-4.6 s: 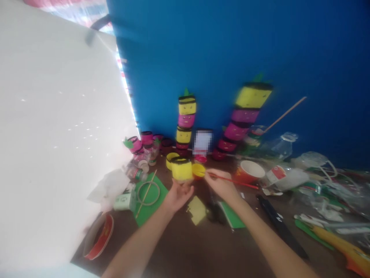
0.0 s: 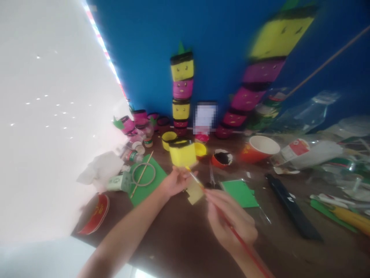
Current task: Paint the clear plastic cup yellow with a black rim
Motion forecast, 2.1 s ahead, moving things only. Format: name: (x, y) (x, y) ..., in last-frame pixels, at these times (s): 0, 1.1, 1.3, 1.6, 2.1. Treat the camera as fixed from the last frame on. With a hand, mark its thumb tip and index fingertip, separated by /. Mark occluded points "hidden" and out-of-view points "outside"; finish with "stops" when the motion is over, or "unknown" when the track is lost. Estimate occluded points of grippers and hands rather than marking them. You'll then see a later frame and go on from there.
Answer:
left hand: (174, 158)/(189, 161) (176, 159)/(185, 168) (179, 160)/(188, 165) (179, 160)/(189, 162) (180, 161)/(185, 165)

